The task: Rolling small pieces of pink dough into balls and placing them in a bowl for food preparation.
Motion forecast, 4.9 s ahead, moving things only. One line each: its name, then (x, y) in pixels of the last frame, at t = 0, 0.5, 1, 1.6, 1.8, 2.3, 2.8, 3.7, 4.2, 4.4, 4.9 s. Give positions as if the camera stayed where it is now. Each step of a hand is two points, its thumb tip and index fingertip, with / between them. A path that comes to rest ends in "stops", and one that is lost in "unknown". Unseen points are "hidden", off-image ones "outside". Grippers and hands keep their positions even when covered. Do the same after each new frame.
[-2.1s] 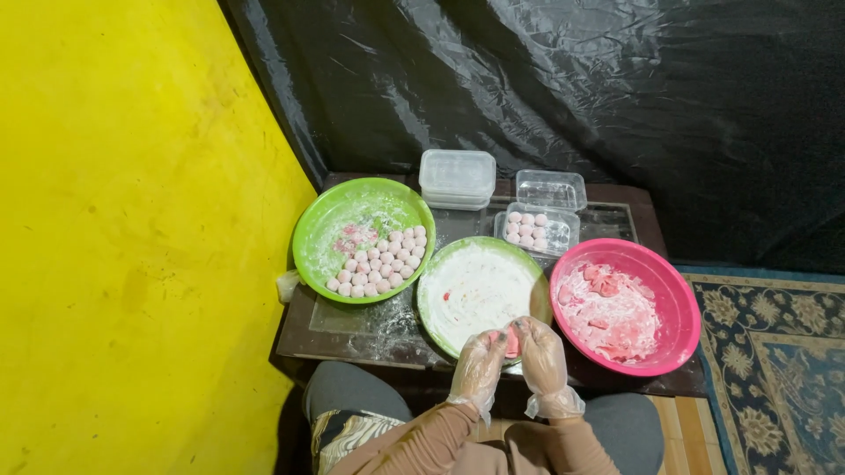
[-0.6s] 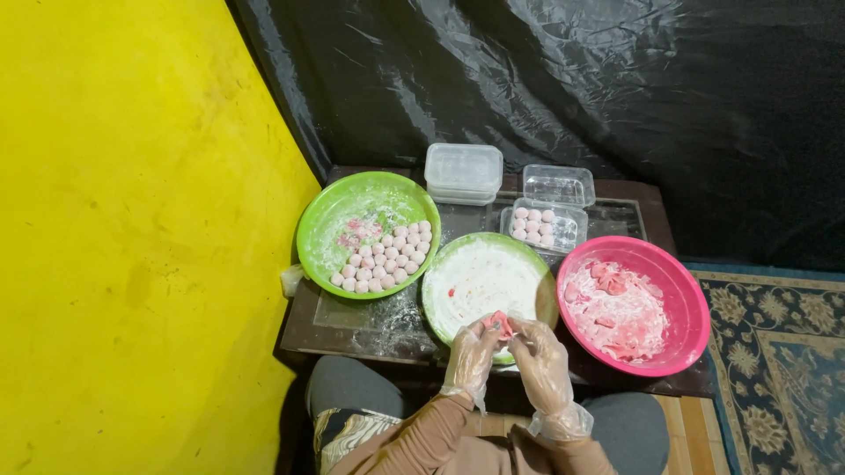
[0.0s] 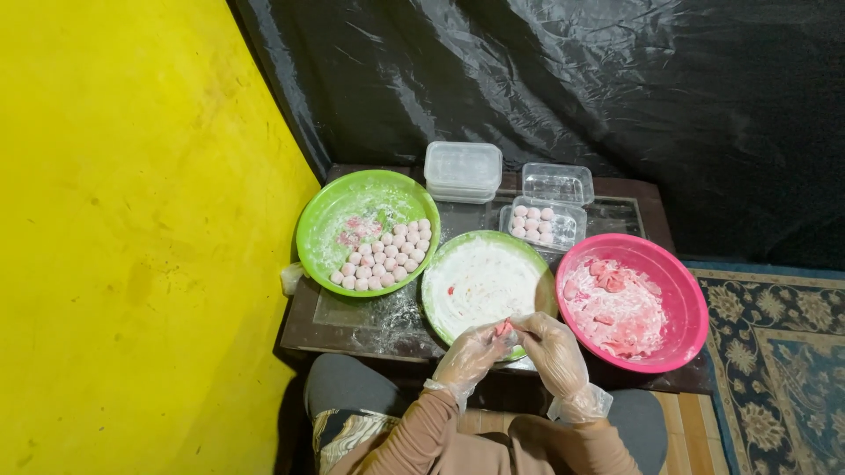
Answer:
small pink dough ball: (503, 329) (504, 329) (507, 331) (500, 335) (504, 336) (496, 341) (490, 345) (482, 344) (476, 345) (486, 334) hidden
left hand: (515, 333)/(523, 335) (495, 332)/(501, 342) (497, 331)/(515, 324) (489, 319)/(506, 318) (461, 302)/(487, 294) (446, 314)/(476, 297) (451, 345)/(470, 307) (449, 299)/(499, 301) (453, 307)/(492, 308) (459, 304)/(507, 310) (477, 306)/(504, 301)
right hand: (518, 333)/(511, 326) (506, 331)/(508, 321) (514, 328)/(518, 327) (501, 337)/(487, 319) (502, 340)/(498, 329) (487, 342)/(491, 344) (494, 339)/(486, 338) (480, 352)/(476, 323) (478, 358)/(465, 326) (485, 339)/(483, 328) (482, 347)/(483, 338)

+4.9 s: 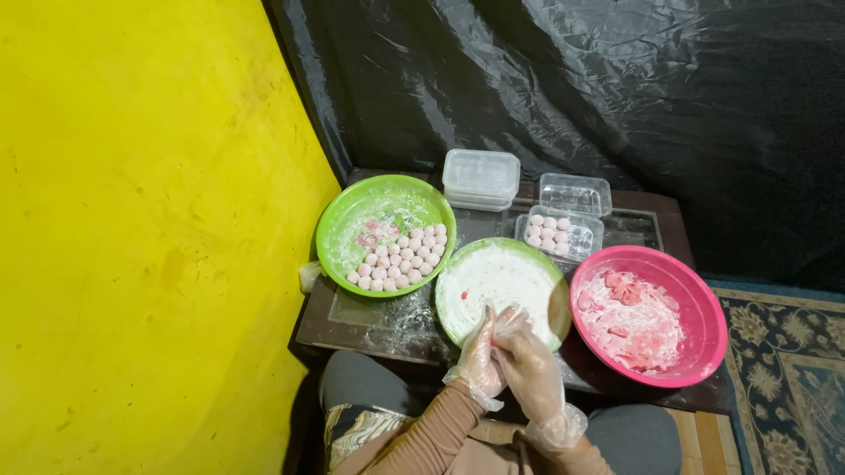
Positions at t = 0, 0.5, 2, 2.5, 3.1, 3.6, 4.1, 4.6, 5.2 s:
left hand: (489, 308)/(515, 305) (498, 330)/(509, 314) (461, 346)/(464, 302) (440, 295)/(516, 281) (465, 302)/(484, 261) (436, 301)/(495, 281) (441, 305)/(497, 279) (451, 335)/(458, 289) (428, 304)/(497, 286)
right hand: (492, 348)/(493, 339) (476, 334)/(480, 297) (468, 347)/(480, 305) (481, 310)/(496, 273) (474, 298)/(491, 261) (484, 306)/(497, 274) (478, 285)/(491, 253) (481, 306)/(490, 272) (487, 302)/(494, 271)

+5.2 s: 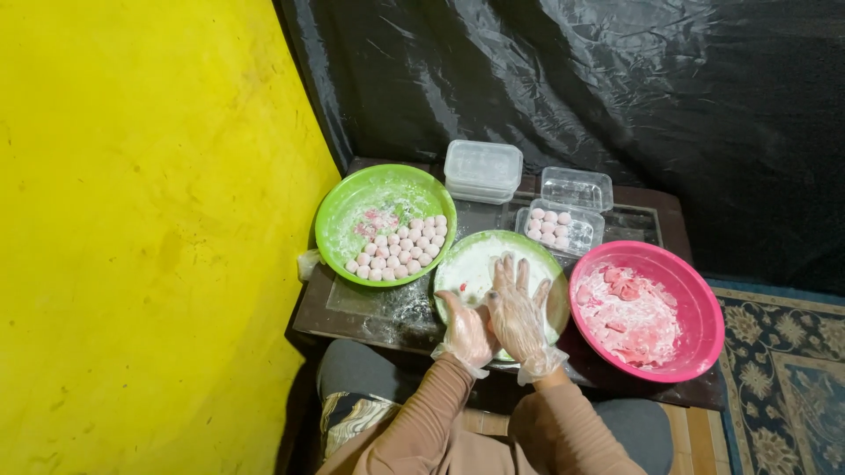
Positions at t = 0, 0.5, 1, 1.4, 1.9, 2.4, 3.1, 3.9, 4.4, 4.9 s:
small pink dough ball: hidden hidden hidden (489, 332) (486, 325) (490, 311) (475, 297) stops
left hand: (431, 293)/(500, 277) (448, 310)/(456, 270) (453, 316)/(462, 278) (471, 313)/(486, 311) (439, 295)/(477, 288) (442, 298)/(466, 286) (458, 301)/(443, 289) (455, 315)/(436, 299) stops
right hand: (490, 292)/(497, 262) (480, 297)/(490, 265) (469, 314)/(480, 282) (510, 288)/(495, 267) (483, 323)/(487, 319) (489, 315)/(486, 299) (511, 323)/(522, 307) (475, 295)/(476, 301) (456, 310)/(455, 287) (499, 314)/(498, 313)

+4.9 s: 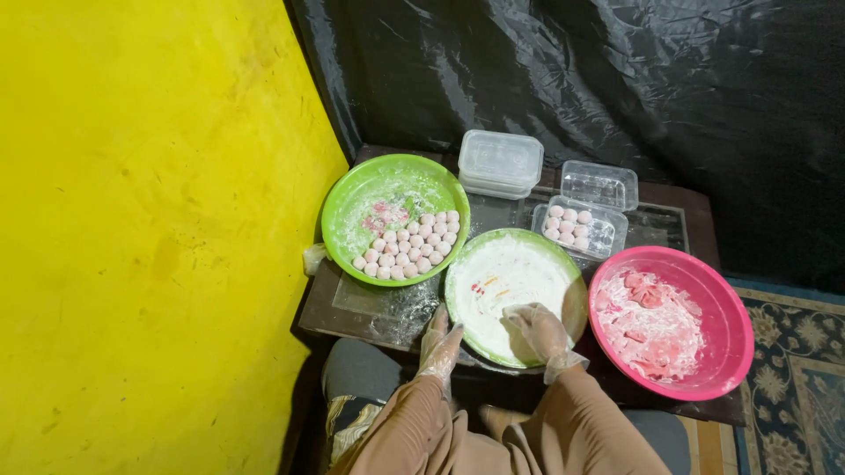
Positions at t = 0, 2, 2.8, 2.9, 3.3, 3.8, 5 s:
left hand: (461, 324)/(445, 305) (450, 305)/(433, 281) (456, 299)/(436, 280) (457, 299)/(437, 279) (457, 301)/(438, 281) (459, 303)/(441, 285) (464, 309)/(450, 289)
right hand: (508, 319)/(508, 317) (520, 303)/(512, 305) (589, 244)/(580, 247) (592, 243)/(580, 248) (590, 236)/(592, 247) (525, 304)/(530, 309) (616, 327)/(615, 335)

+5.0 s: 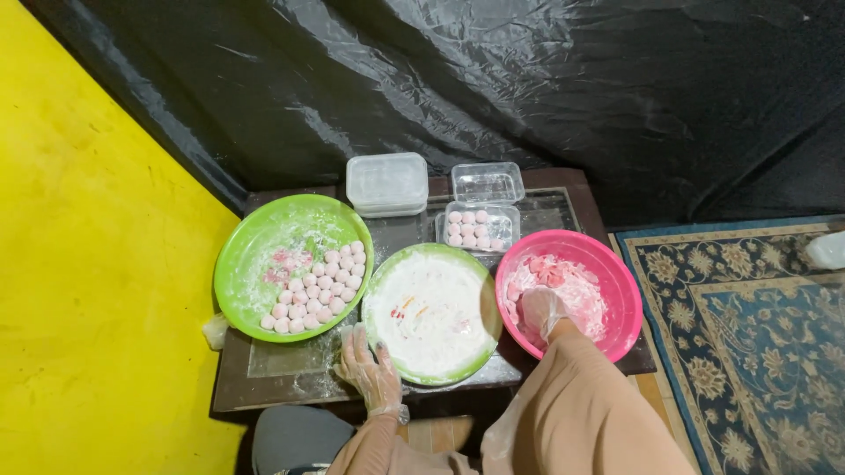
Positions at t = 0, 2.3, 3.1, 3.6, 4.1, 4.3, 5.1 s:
floury pink dough piece: hidden hidden hidden hidden hidden (558, 302) (474, 336)
left hand: (379, 344)/(361, 328) (384, 351)/(372, 337) (389, 352)/(379, 339) (390, 352)/(382, 339) (399, 350)/(394, 336) (407, 346)/(405, 332) (479, 349)/(454, 312)
right hand: (529, 316)/(530, 325) (559, 294)/(549, 301) (546, 304)/(541, 313) (548, 331)/(554, 341) (635, 350)/(578, 331) (570, 291)/(565, 289) (475, 324)/(466, 322)

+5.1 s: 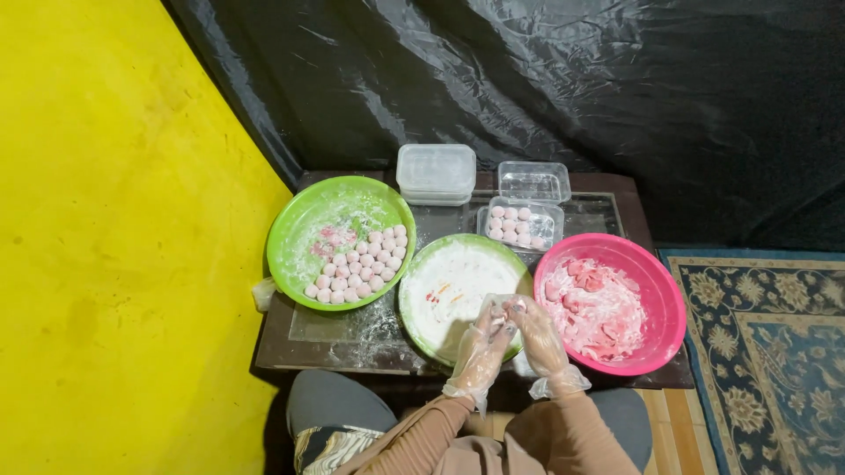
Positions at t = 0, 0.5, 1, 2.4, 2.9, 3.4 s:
floury pink dough piece: (507, 317) (490, 322) (495, 319) (498, 330) (484, 342) (477, 332)
left hand: (512, 329)/(489, 293) (490, 327)/(491, 321) (492, 333)/(499, 320) (506, 342)/(500, 343) (481, 328)/(489, 317) (477, 327)/(480, 316)
right hand: (509, 305)/(500, 304) (499, 331)/(487, 292) (493, 329)/(486, 303) (511, 297)/(495, 302) (481, 335)/(467, 314) (476, 341)/(473, 307)

